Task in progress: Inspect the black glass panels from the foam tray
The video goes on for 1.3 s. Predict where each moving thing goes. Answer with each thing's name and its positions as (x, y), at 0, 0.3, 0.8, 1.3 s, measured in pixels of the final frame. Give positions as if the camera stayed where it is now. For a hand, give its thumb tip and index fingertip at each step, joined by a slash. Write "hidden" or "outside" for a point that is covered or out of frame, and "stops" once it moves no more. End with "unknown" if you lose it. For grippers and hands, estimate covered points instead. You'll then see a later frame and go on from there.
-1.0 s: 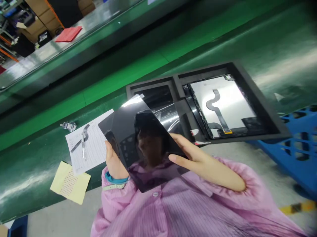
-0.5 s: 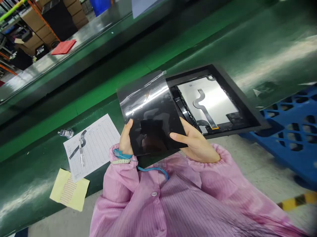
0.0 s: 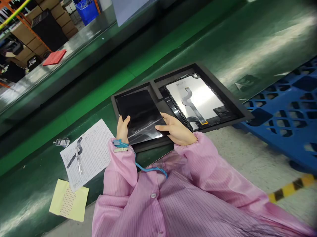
left hand: (131, 116)/(129, 111) (132, 118)/(119, 110) (133, 139)/(132, 124) outside
right hand: (153, 127)/(152, 115) (152, 119)/(151, 114) (152, 120)/(153, 113) (151, 123)/(155, 115)

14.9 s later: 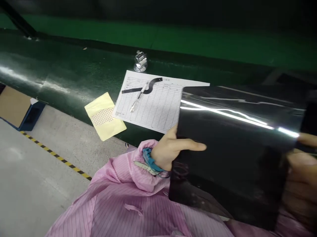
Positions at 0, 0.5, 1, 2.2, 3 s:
black glass panel: (235, 155) hidden hidden (93, 140) (140, 104)

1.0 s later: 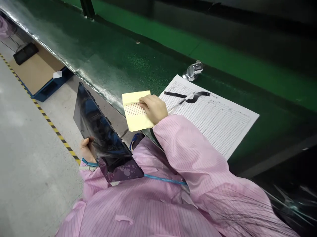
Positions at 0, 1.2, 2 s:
black glass panel: hidden (123, 125) (208, 103)
right hand: (140, 104)/(141, 102) (158, 91)/(159, 92) (184, 117)/(180, 122)

